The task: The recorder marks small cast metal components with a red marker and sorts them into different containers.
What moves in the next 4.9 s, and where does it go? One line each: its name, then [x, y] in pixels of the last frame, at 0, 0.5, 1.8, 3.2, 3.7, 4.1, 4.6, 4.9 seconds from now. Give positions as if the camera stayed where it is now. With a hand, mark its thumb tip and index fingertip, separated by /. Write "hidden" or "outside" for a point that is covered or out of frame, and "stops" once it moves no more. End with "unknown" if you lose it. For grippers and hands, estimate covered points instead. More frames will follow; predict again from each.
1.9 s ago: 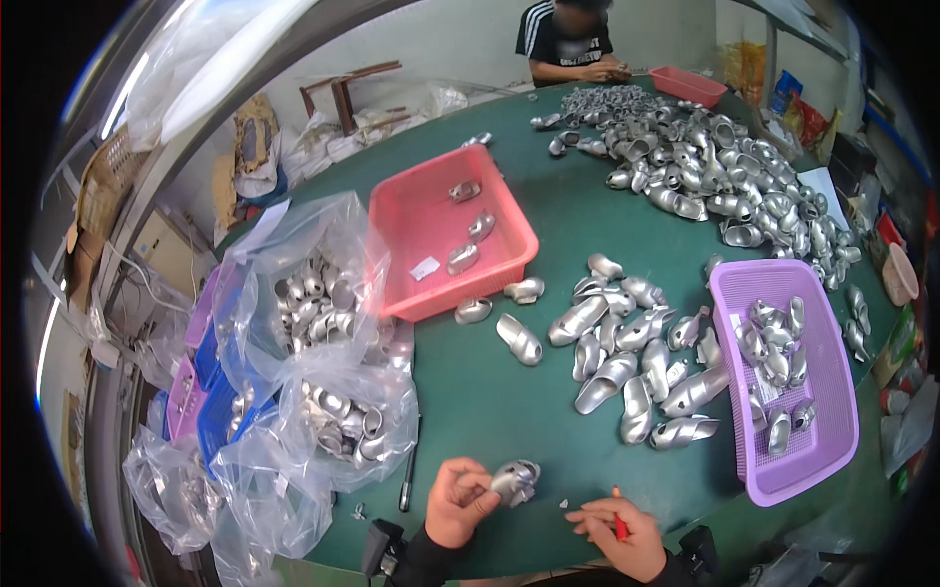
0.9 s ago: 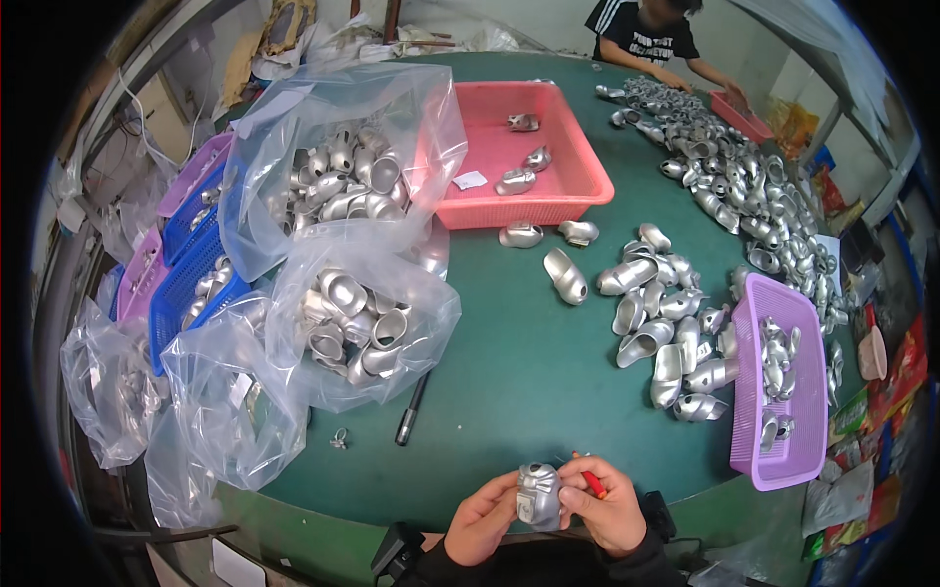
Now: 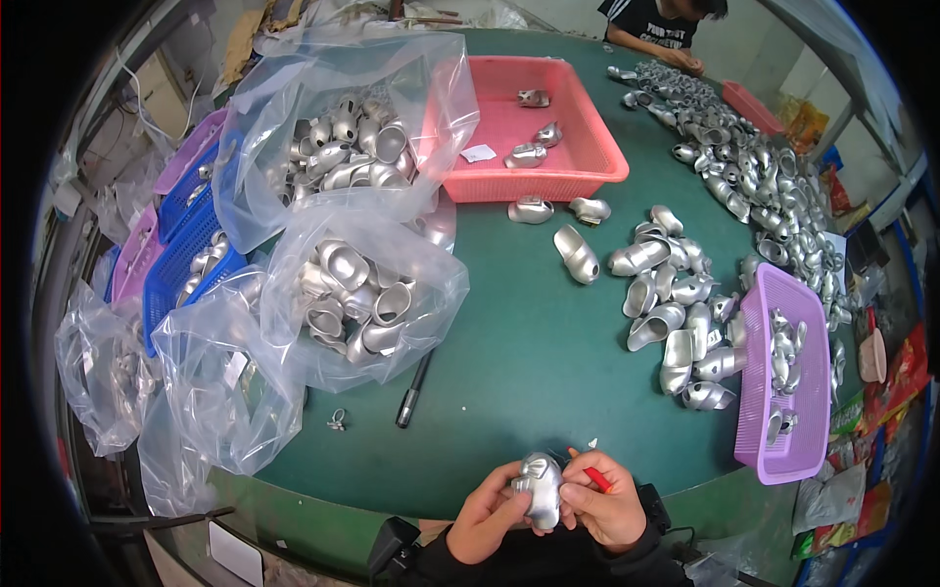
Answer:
red marker: [596, 477] [584, 483] [574, 493] [611, 477] hidden hidden hidden hidden
silver metal casting: [539, 490] [515, 461] [522, 481] [551, 489] hidden hidden hidden hidden
left hand: [519, 495]/[534, 463] [519, 471]/[502, 432] [529, 492]/[513, 456] [524, 506]/[529, 471] [484, 481]/[469, 439] [275, 397]/[252, 377] [300, 423]/[261, 391] [257, 444]/[231, 433]
right hand: [567, 489]/[565, 474] [571, 473]/[562, 463] [542, 487]/[559, 483] [586, 473]/[570, 461] unknown

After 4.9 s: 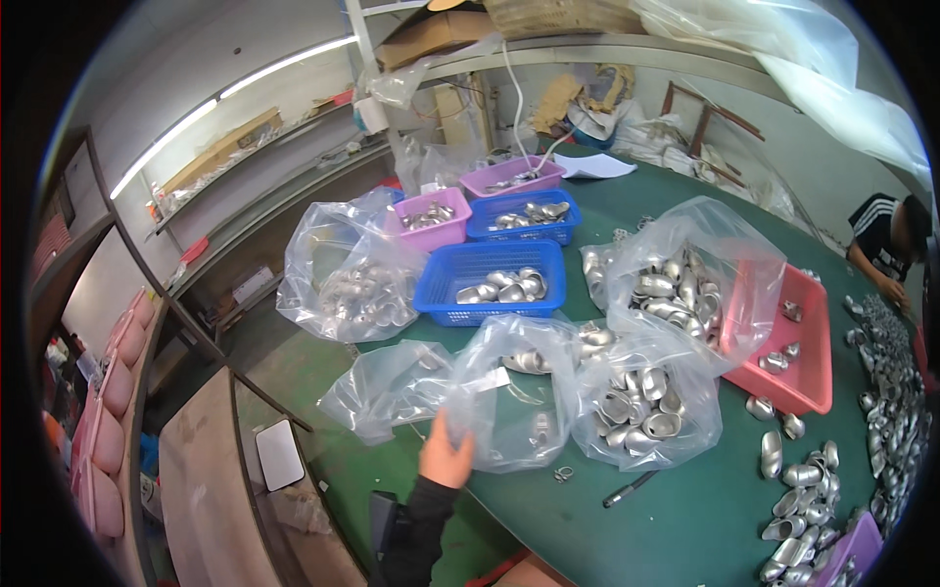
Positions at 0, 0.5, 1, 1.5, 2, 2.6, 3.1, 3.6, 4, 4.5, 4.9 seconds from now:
red marker: hidden hidden hidden hidden outside [787, 569] outside outside outside outside outside
silver metal casting: hidden hidden hidden hidden [543, 580] [621, 581] outside [644, 573] [643, 571] [635, 560] [634, 561]
clear plastic bag: [385, 389] [391, 390] [417, 380] [410, 366] [518, 551] [749, 478] stops
left hand: [470, 436]/[449, 412] [357, 443]/[353, 442] [426, 380]/[415, 363] [423, 339]/[409, 327] outside/[560, 569] outside/[633, 577] outside [649, 584]/[657, 552] [656, 568]/[660, 552] [642, 554]/[638, 540] [640, 555]/[638, 541]
right hand: outside outside [802, 586]/[786, 586] [773, 582]/[755, 584] outside/[604, 556] [789, 544]/[787, 537] outside outside outside [654, 583]/[663, 583] [647, 579]/[656, 584]

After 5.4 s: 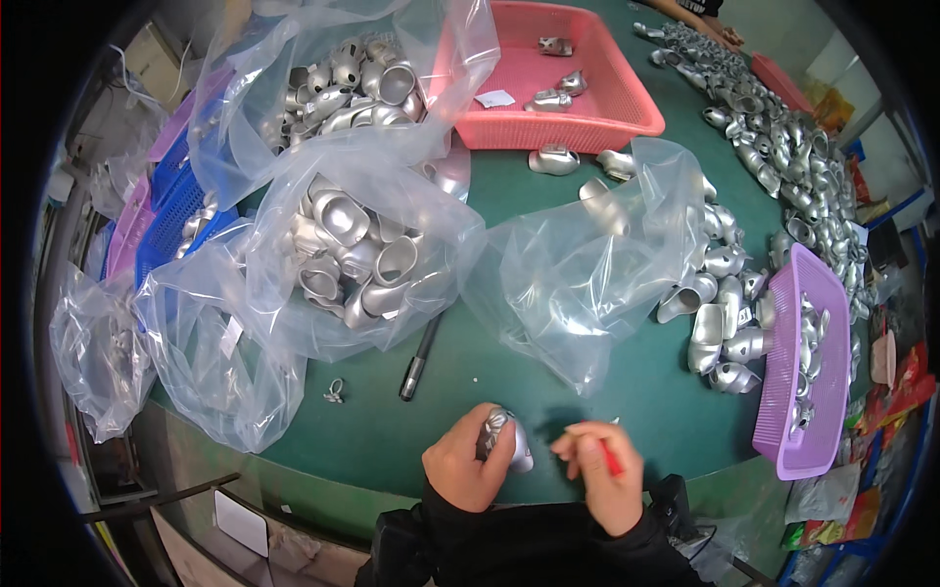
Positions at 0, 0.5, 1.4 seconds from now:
silver metal casting: [504, 439] [552, 461] [559, 455]
left hand: [502, 427]/[493, 410] [543, 477]/[544, 423] [556, 484]/[533, 443]
right hand: [580, 443]/[575, 430] [590, 462]/[580, 448] [591, 450]/[575, 428]

